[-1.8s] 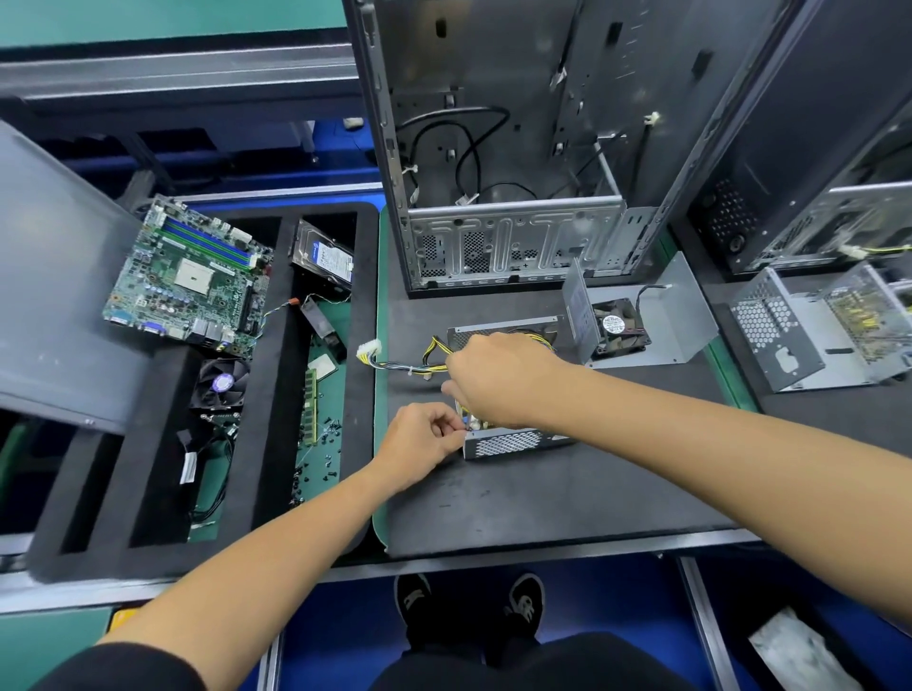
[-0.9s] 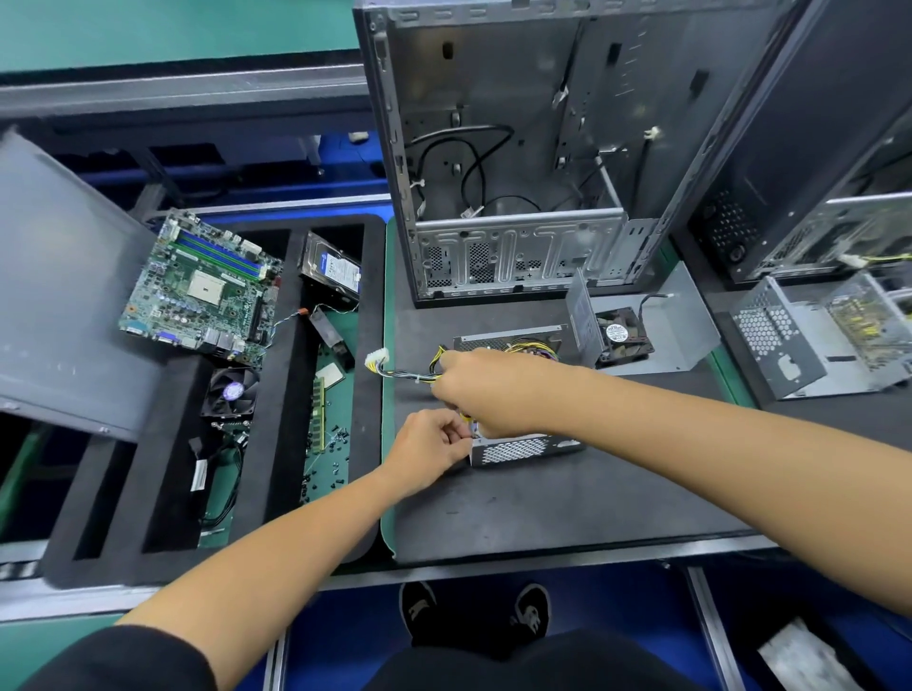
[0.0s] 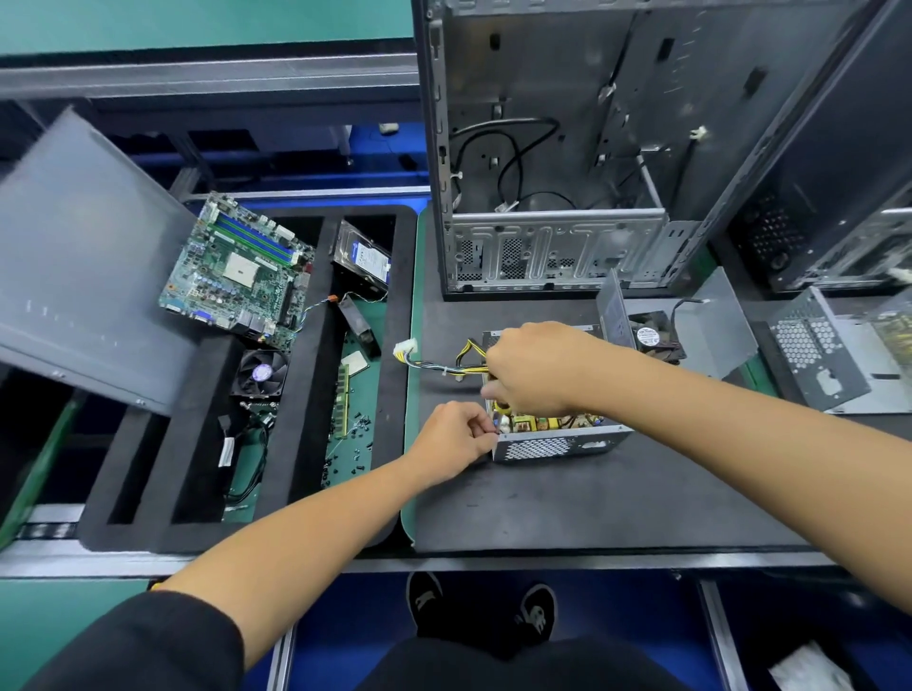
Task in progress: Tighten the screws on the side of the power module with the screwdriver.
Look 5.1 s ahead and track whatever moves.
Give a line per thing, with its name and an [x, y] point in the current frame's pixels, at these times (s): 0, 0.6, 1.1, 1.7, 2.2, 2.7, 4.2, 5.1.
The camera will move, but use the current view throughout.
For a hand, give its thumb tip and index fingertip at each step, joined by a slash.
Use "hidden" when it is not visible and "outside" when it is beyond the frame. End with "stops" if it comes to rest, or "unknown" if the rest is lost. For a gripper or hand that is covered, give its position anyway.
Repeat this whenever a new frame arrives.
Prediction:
yellow and black screwdriver: [491, 406] [490, 404] [489, 400] [414, 369] [318, 386] [347, 401] [357, 396] [362, 395]
left hand: [493, 437]/[490, 437] [492, 438]/[491, 436] [479, 436]/[485, 433] [409, 400]/[410, 404] [322, 430]/[326, 434] [341, 435]/[355, 423] [345, 438]/[345, 432] [354, 408]/[364, 410]
right hand: [482, 378]/[517, 374] [481, 380]/[506, 388] [503, 388]/[509, 387] [368, 343]/[417, 340] [297, 384]/[315, 374] [334, 393]/[345, 386] [345, 378]/[356, 378] [344, 382]/[359, 378]

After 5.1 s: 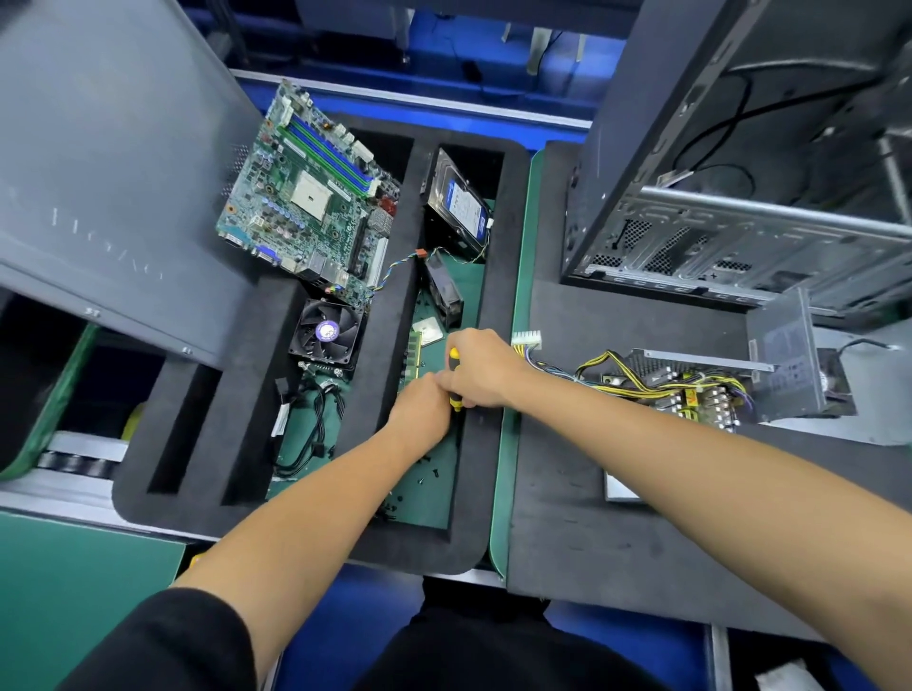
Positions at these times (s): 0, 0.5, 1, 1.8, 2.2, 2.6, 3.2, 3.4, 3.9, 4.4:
yellow and black screwdriver: [456, 389] [453, 395] [447, 406] [420, 434] [415, 443] [426, 413] [607, 319] [720, 312] outside outside
left hand: [430, 391]/[438, 392] [430, 397]/[434, 387] [421, 411]/[423, 411] [404, 468]/[416, 462] [408, 471]/[416, 463] [436, 463]/[426, 468] [570, 366]/[581, 361] [644, 376]/[659, 368] [806, 413]/[808, 418] [795, 403]/[766, 393]
right hand: [438, 371]/[453, 367] [435, 379]/[451, 375] [434, 389]/[446, 385] [410, 412]/[417, 413] [408, 423]/[411, 425] [425, 400]/[434, 396] [602, 284]/[619, 284] [728, 269]/[738, 265] outside outside

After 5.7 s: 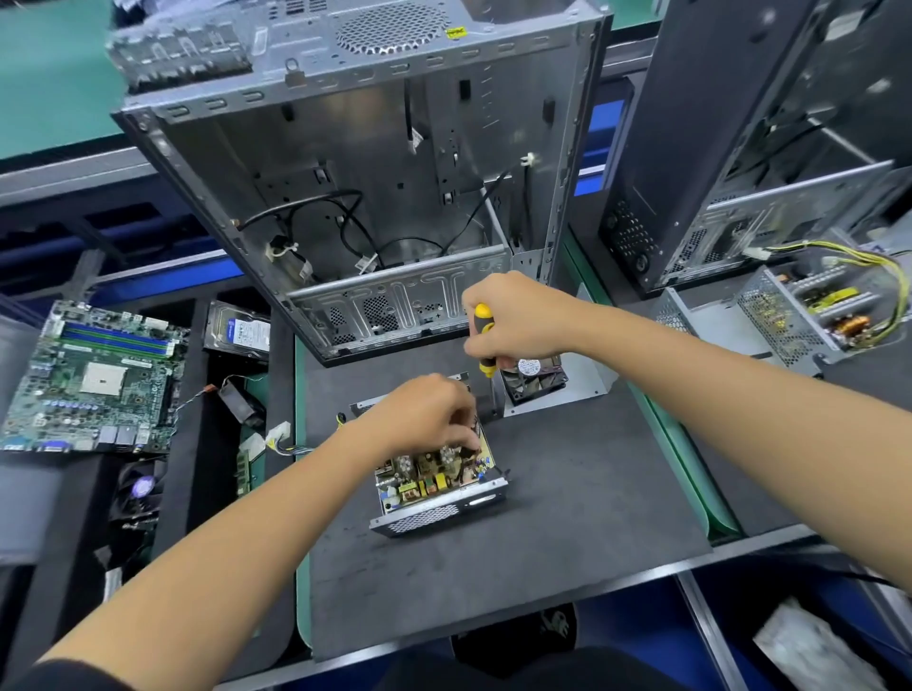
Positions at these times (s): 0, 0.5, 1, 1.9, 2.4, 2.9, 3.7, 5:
yellow and black screwdriver: [487, 359] [509, 381] [508, 390] [486, 395] [489, 408] [490, 413] [490, 413] [483, 417]
left hand: [482, 441]/[463, 427] [498, 471]/[490, 449] [491, 440]/[497, 427] [485, 436]/[490, 421] [487, 448]/[485, 430] [481, 444]/[478, 435] stops
right hand: [474, 340]/[488, 331] [498, 363]/[510, 354] [495, 372]/[506, 366] [477, 386]/[482, 380] [477, 400]/[485, 394] [476, 409]/[483, 401] [477, 414]/[485, 407] [473, 436]/[479, 421]

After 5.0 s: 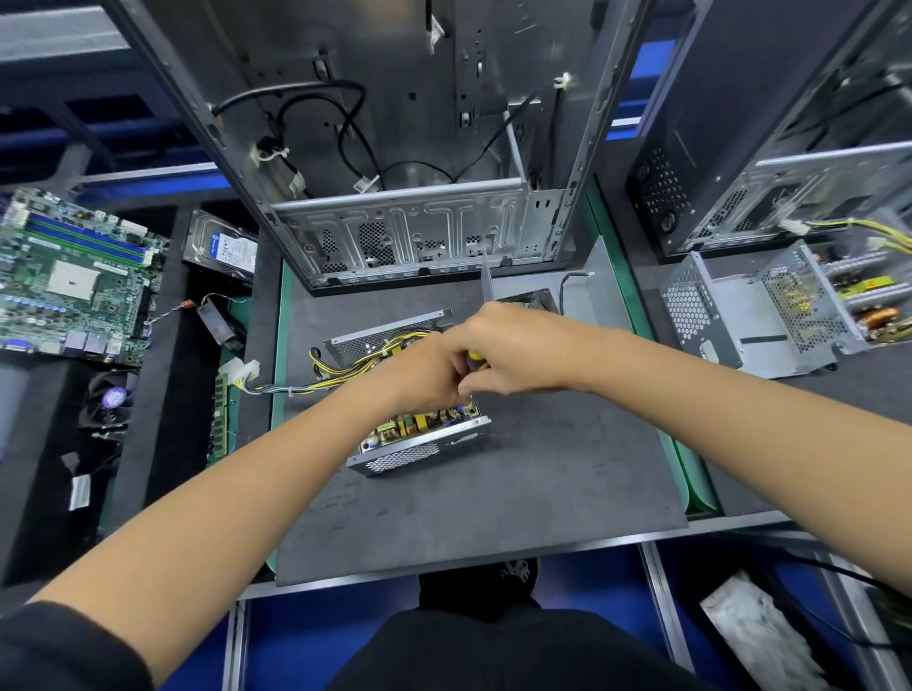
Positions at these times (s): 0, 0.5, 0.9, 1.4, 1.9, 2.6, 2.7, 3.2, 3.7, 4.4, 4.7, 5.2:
yellow and black screwdriver: [473, 366] [466, 383] [464, 385] [464, 385] [464, 378] [466, 365] [471, 366] [478, 380] [469, 386] [463, 389] [467, 379] hidden
left hand: [471, 392]/[468, 388] [470, 394]/[460, 389] [478, 397]/[468, 380] [489, 409]/[474, 383] [479, 401]/[463, 381] [474, 403]/[479, 382] [479, 402]/[484, 387] [479, 397]/[470, 381] [455, 397]/[461, 394] [459, 380]/[448, 395] [466, 378]/[459, 384] [465, 379]/[459, 394]
right hand: [460, 385]/[469, 370] [459, 371]/[458, 359] [465, 378]/[462, 353] [434, 347]/[484, 353] [452, 364]/[466, 364] [449, 362]/[484, 359] [443, 363]/[487, 354] [474, 359]/[480, 355] [482, 371]/[459, 363] [458, 364]/[460, 349] [467, 375]/[455, 348] [456, 382]/[450, 348]

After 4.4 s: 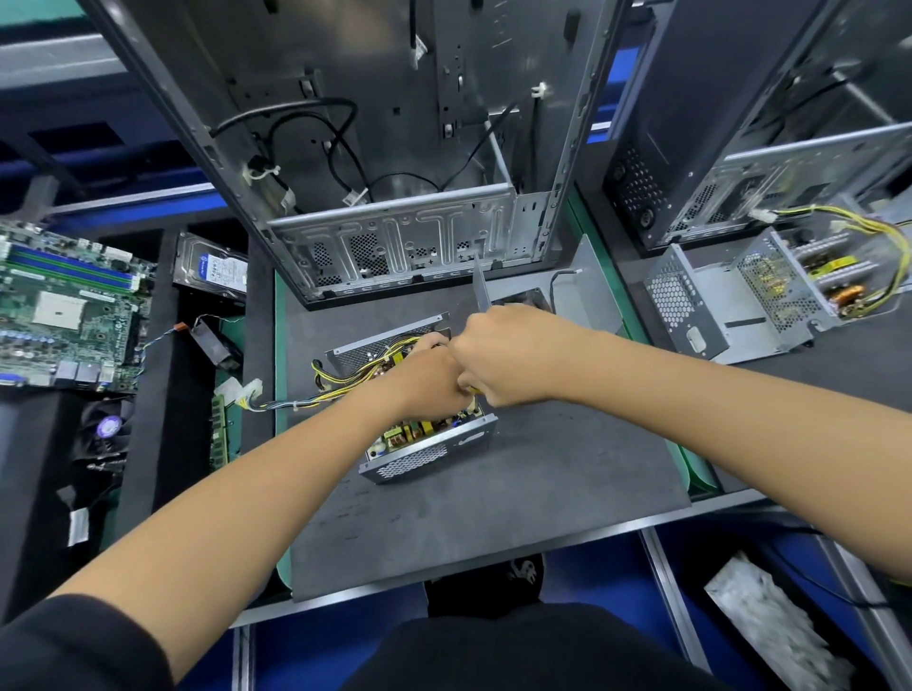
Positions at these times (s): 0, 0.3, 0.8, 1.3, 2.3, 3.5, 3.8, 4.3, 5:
right hand: [464, 363]/[464, 349] [473, 374]/[459, 348] [463, 381]/[454, 349] [466, 376]/[478, 369] [483, 367]/[469, 354] [465, 364]/[465, 349] [487, 365]/[464, 360] [490, 365]/[465, 354] [475, 360]/[482, 365]

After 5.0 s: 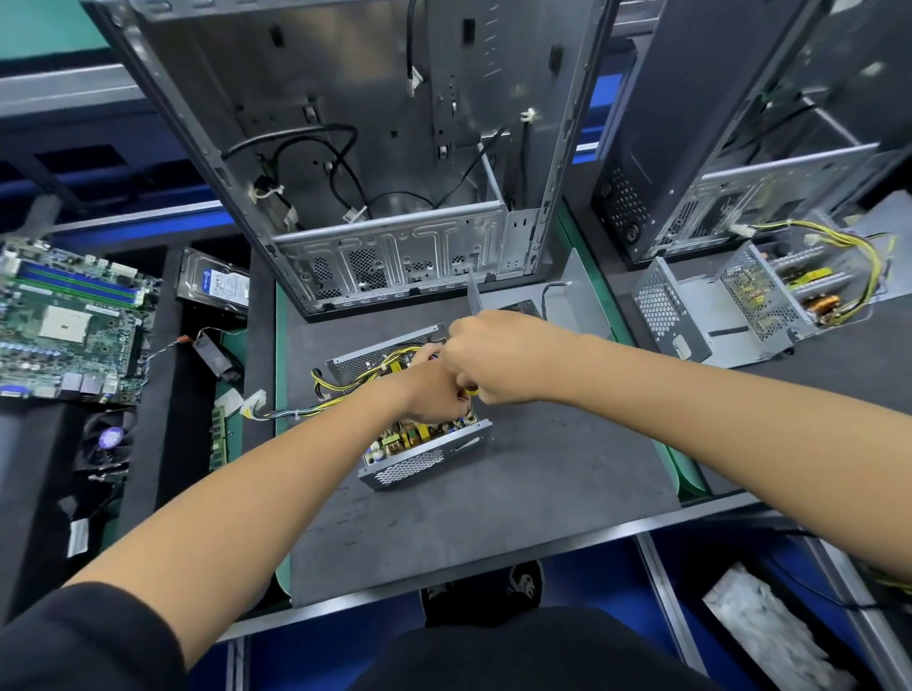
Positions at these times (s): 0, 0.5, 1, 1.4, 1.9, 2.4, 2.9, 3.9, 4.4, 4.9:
right hand: [470, 367]/[476, 371] [480, 367]/[459, 367] [479, 381]/[455, 353] [435, 363]/[485, 363] [491, 371]/[462, 371] [488, 372]/[458, 354] [476, 369]/[465, 347] [456, 363]/[465, 357] [457, 355]/[467, 364] [463, 369]/[457, 357]

